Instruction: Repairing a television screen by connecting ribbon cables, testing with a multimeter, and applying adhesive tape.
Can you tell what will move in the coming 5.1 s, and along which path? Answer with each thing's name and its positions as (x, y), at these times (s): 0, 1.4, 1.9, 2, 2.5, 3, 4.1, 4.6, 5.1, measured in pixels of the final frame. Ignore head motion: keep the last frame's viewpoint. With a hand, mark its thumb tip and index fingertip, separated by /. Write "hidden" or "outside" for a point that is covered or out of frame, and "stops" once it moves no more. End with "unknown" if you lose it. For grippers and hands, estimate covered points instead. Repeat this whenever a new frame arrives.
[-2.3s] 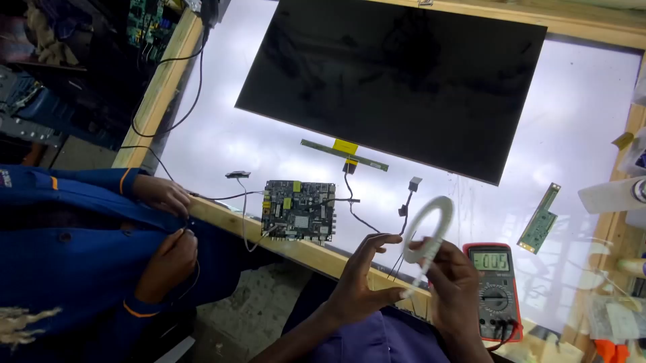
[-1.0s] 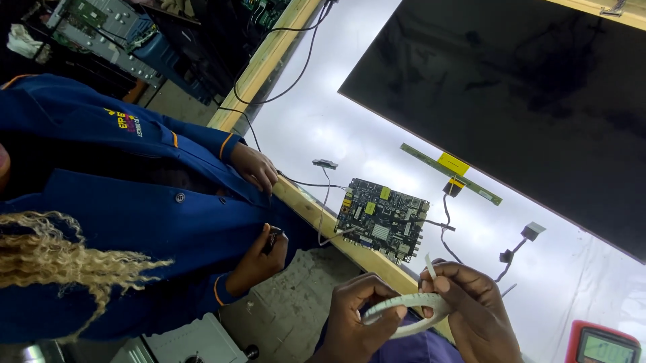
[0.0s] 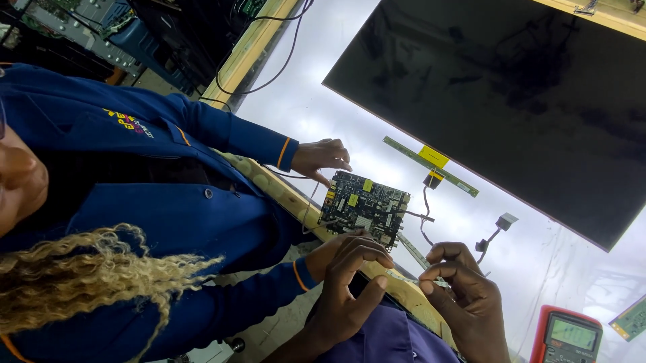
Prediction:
roll of white adhesive tape: (419, 259) (432, 267) (430, 265) (430, 264) (438, 263) (444, 264) outside outside outside
small strip of adhesive tape: (406, 273) (412, 287) (414, 291) (415, 293) (418, 296) (421, 297) (463, 280) (454, 286) (458, 290)
left hand: (383, 277)/(391, 270) (407, 284)/(409, 278) (409, 281)/(410, 286) (409, 288)/(410, 287) (413, 288)/(413, 289) (416, 288)/(420, 288) (455, 281)/(465, 280) (444, 284)/(455, 282) (448, 289)/(459, 288)
right hand: (421, 281)/(418, 282) (413, 290)/(411, 285) (412, 289)/(413, 287) (413, 290)/(415, 289) (419, 289)/(420, 284) (424, 288)/(425, 287) (622, 344)/outside (638, 354)/outside (619, 340)/outside

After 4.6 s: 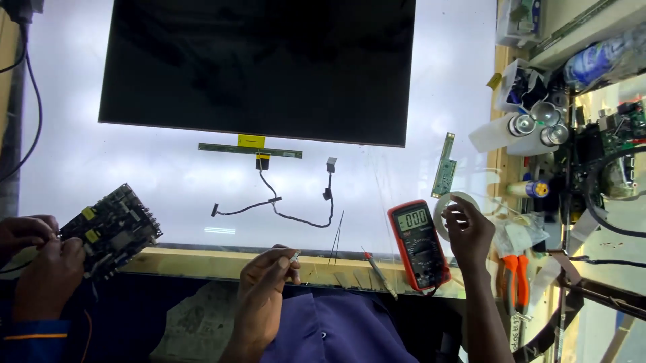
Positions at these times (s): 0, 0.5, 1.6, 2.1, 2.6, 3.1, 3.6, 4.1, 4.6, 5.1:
small strip of adhesive tape: (295, 257) (300, 259) (300, 282) (272, 305) (267, 313) (275, 340) (277, 341) (280, 351) (278, 346) (276, 344)
left hand: (285, 262)/(295, 253) (290, 264)/(301, 255) (298, 300)/(282, 287) (254, 333)/(263, 287) (245, 335)/(253, 306) (243, 346)/(254, 330) (262, 347)/(265, 342) (283, 339)/(271, 345) (259, 355)/(270, 336) (260, 341)/(271, 338)
right hand: (448, 210)/(451, 197) (437, 208)/(443, 184) (313, 283)/(313, 279) (272, 321)/(285, 301) (274, 308)/(281, 306) (280, 333)/(283, 334) outside/(288, 337) (277, 347)/(281, 348) (282, 345)/(283, 340) (278, 344)/(281, 340)

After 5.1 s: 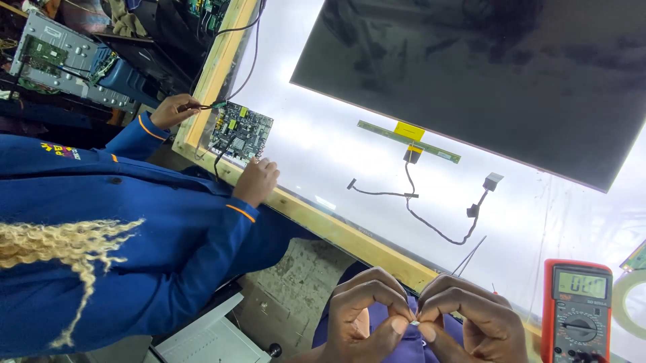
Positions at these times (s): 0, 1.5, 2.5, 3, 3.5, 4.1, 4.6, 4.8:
small strip of adhesive tape: (415, 323) (424, 304) (422, 299) hidden hidden (357, 271) (499, 180) (487, 158)
left hand: (405, 311)/(411, 315) (413, 300)/(412, 303) (408, 287)/(403, 291) (261, 237)/(220, 212) (243, 280)/(194, 264) (343, 272)/(348, 272) (414, 227)/(418, 229) (430, 211)/(435, 213)
right hand: (417, 323)/(417, 322) (432, 310)/(426, 303) (426, 314)/(441, 303) unknown

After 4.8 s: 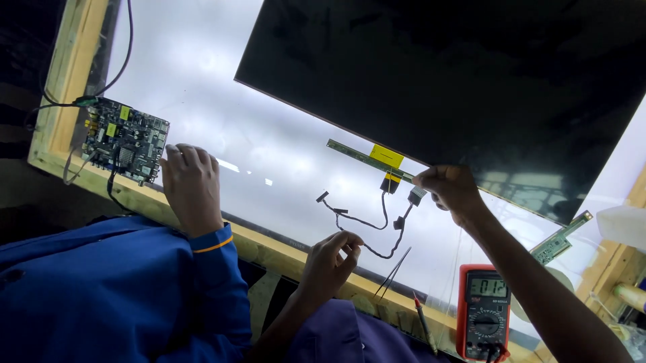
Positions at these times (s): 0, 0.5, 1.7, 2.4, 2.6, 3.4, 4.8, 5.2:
left hand: (356, 249)/(361, 247) (267, 163)/(272, 153) (415, 184)/(414, 189) (353, 173)/(349, 180) (363, 181)/(359, 188) (424, 184)/(409, 195) (413, 176)/(408, 185) (413, 175)/(413, 181)
right hand: (416, 182)/(417, 186) (416, 177)/(418, 184) (412, 173)/(413, 170) (429, 199)/(427, 196) (427, 207)/(426, 201) (443, 211)/(440, 208) stops

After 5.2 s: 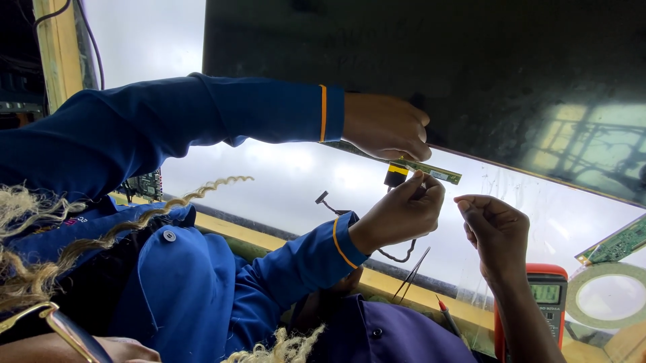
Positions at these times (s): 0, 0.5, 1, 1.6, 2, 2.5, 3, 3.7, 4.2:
left hand: (418, 169)/(418, 177) (415, 161)/(411, 172) (412, 164)/(419, 170) (408, 158)/(410, 167) (418, 171)/(419, 168) (416, 169)/(423, 166) (416, 173)/(425, 167) (401, 165)/(420, 173) (399, 149)/(410, 156)

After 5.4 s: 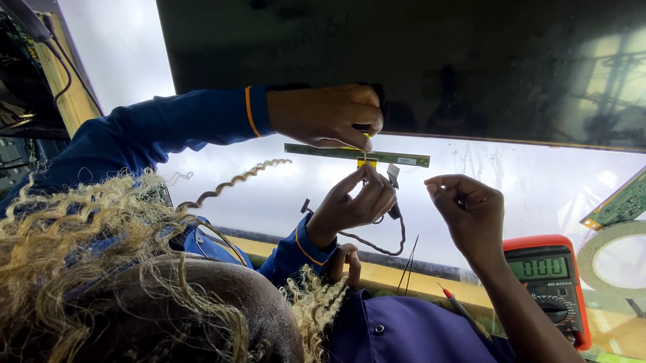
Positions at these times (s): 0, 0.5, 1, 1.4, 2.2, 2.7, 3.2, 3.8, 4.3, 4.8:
left hand: (355, 143)/(366, 149) (355, 142)/(363, 148) (358, 143)/(363, 149) (358, 142)/(363, 149) (355, 143)/(364, 149) (357, 143)/(365, 149) (356, 144)/(365, 150) (358, 145)/(365, 152) (359, 147)/(365, 152) (343, 149)/(357, 153)
right hand: (430, 186)/(428, 185) (430, 186)/(428, 185) (431, 186)/(429, 185) (424, 177)/(419, 175) (417, 166)/(408, 163) stops

